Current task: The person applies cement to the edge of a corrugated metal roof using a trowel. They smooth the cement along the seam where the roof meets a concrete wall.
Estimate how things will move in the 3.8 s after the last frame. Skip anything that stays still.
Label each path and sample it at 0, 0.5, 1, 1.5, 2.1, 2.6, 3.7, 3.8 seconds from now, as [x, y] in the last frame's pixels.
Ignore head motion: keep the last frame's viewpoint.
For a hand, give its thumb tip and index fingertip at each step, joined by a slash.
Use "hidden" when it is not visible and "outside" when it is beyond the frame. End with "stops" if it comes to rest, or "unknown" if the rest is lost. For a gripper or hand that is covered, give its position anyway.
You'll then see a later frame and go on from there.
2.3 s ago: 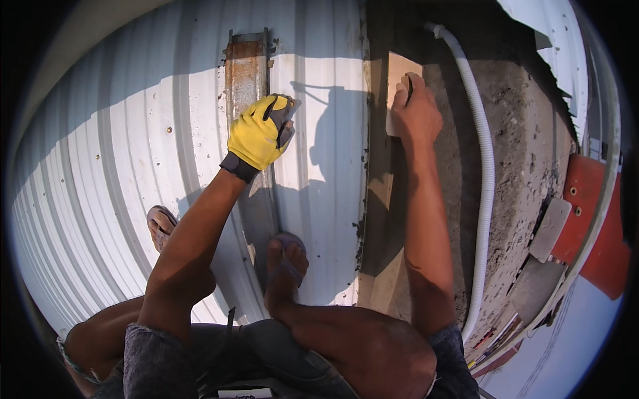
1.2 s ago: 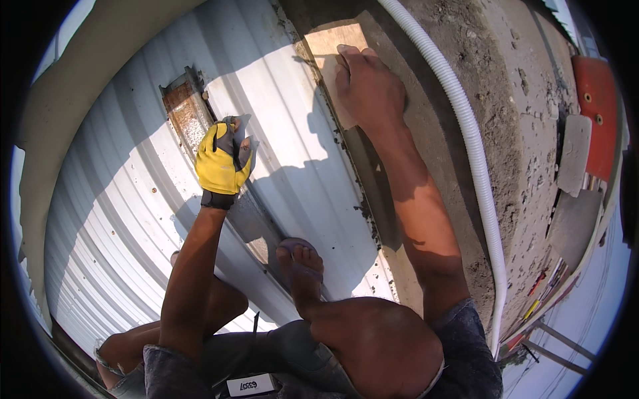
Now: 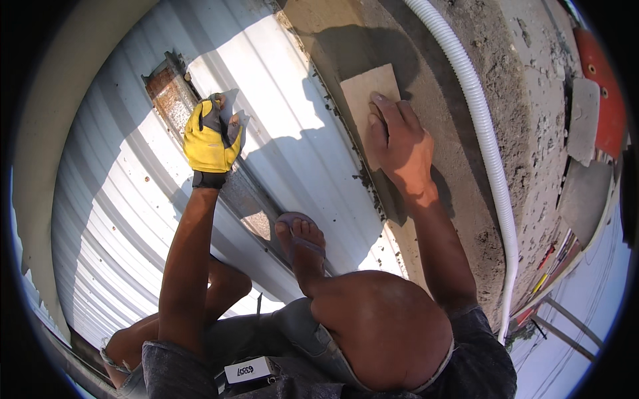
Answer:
wooden hand float trowel: [377, 115] [403, 186] [350, 62] [374, 111] [422, 249] [366, 80] [366, 234] [368, 234]
left hand: [234, 116]/[224, 96] [233, 118]/[223, 100] [230, 117]/[222, 98] [231, 115]/[224, 96] [230, 117]/[221, 99] [235, 113]/[228, 94] [268, 142]/[267, 126] [282, 153]/[283, 136]
right hand: [378, 123]/[379, 103] [397, 184]/[397, 169] [349, 74]/[347, 59] [374, 130]/[375, 113] [414, 256]/[418, 243] [364, 67]/[368, 67] [372, 233]/[367, 218] [375, 234]/[367, 219]

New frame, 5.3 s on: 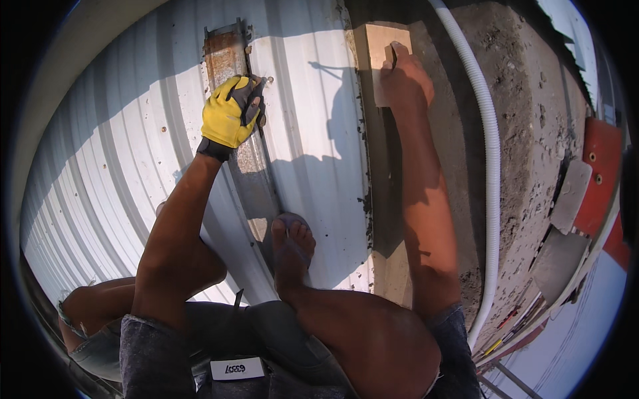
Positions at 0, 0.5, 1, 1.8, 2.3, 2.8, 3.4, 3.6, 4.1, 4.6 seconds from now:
wooden hand float trowel: [391, 65] [398, 280] [351, 155] [379, 197] [372, 91] [340, 98] [370, 116] [353, 75] [356, 13] [365, 14]
left hand: [254, 99]/[253, 79] [266, 97]/[267, 77] [341, 152]/[348, 140] [373, 197]/[371, 179] [370, 91]/[362, 80] [333, 94]/[325, 75] [365, 113]/[350, 100] [359, 80]/[338, 65] [265, 71]/[256, 56] [265, 72]/[255, 57]
right hand: [392, 67]/[401, 46] [397, 275]/[403, 268] [347, 197]/[338, 194] [310, 222]/[314, 219] [316, 222]/[321, 220] [314, 221]/[319, 218] [350, 168]/[370, 151] [357, 112]/[373, 88] [347, 23]/[363, 21] [357, 26]/[370, 30]

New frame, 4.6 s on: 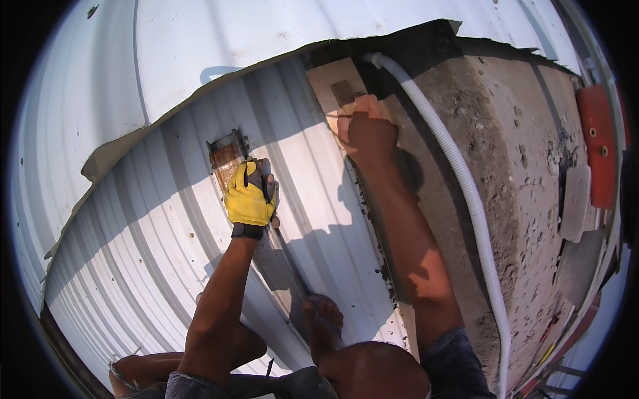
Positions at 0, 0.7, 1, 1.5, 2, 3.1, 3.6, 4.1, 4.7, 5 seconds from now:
wooden hand float trowel: [342, 100] [341, 95] [336, 84] [385, 184] [371, 152] [326, 283] [385, 334] [385, 324] [382, 311] [378, 301]
left hand: [269, 178]/[258, 165] [268, 178]/[254, 164] [269, 178]/[255, 162] [265, 178]/[254, 164] [265, 178]/[253, 165] [292, 199]/[293, 194] [359, 275]/[367, 253] [362, 291]/[375, 262] [369, 298]/[377, 268] [372, 298]/[380, 268]
right hand: [338, 114]/[351, 114] [339, 107]/[344, 109] [333, 105]/[339, 107] [385, 198]/[399, 186] [365, 164]/[380, 151] [333, 299]/[340, 282] [387, 338]/[392, 330] [387, 330]/[390, 321] [386, 318]/[389, 307] [380, 309]/[381, 299]

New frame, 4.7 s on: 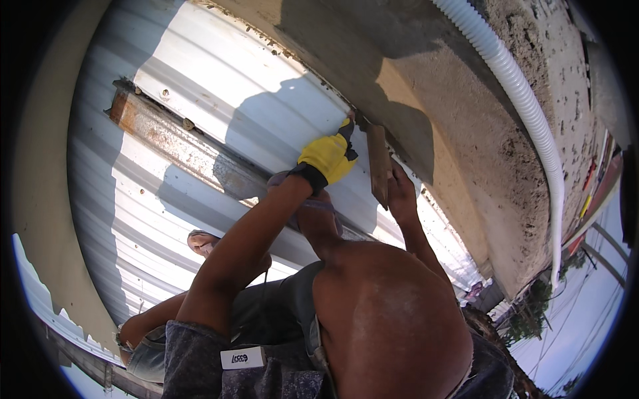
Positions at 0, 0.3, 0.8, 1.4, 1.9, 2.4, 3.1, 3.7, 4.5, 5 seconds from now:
wooden hand float trowel: [378, 166] [366, 154] [346, 139] outside outside outside outside outside outside [267, 0]
left hand: [352, 155]/[346, 114] [356, 153]/[349, 113] [260, 126]/[245, 80] outside [153, 12]/outside [159, 4]/outside [168, 2]/outside [172, 82]/[151, 68] [182, 80]/[161, 66] [183, 85]/[159, 71]
right hand: [386, 173]/[386, 158] [371, 164]/[370, 150] [364, 147]/[334, 138] outside outside outside outside outside outside [281, 12]/outside

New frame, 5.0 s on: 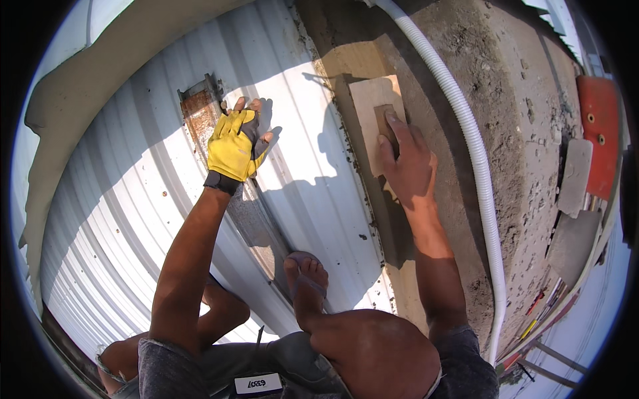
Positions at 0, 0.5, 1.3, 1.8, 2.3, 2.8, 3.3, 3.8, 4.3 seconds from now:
wooden hand float trowel: [381, 124] [382, 119] [358, 64] [349, 61] [344, 62] [358, 63] [362, 64] [411, 243] [382, 109]
right hand: [385, 140]/[389, 117] [383, 129]/[387, 109] [365, 74]/[363, 55] [356, 72]/[353, 58] [350, 75]/[347, 55] [365, 74]/[363, 61] [371, 68]/[373, 47] [411, 253]/[416, 237] [388, 126]/[389, 105]

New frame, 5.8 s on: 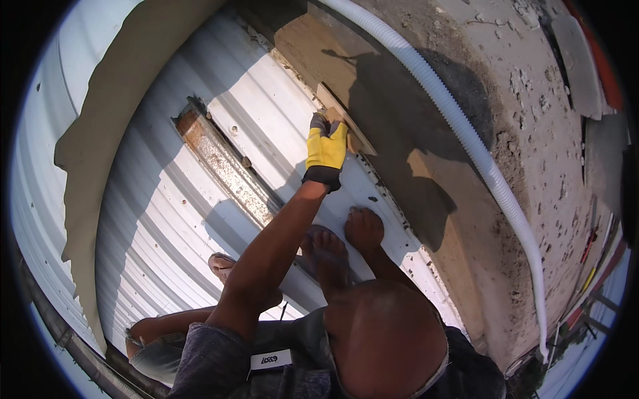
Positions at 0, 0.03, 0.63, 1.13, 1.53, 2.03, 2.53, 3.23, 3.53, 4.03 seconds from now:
wooden hand float trowel: [344, 121] [357, 138] [324, 93] [413, 250] [330, 153] [372, 142] [468, 292] [318, 134] [275, 54] [278, 30]
left hand: [343, 111]/[340, 109] [355, 133]/[348, 127] [320, 95]/[315, 93] [400, 258]/[404, 253] [325, 144]/[315, 150] [295, 149]/[291, 148] [243, 146]/[240, 132] [303, 151]/[301, 133] [266, 62]/[267, 61] [275, 29]/[271, 33]
right hand: [355, 217]/[356, 211] [352, 218]/[352, 211] [352, 216]/[353, 210] [350, 217]/[351, 211] [340, 226]/[345, 214] [365, 162]/[380, 147] [461, 294]/[467, 288] [330, 148]/[318, 148] [336, 176]/[336, 165] [335, 179]/[335, 168]

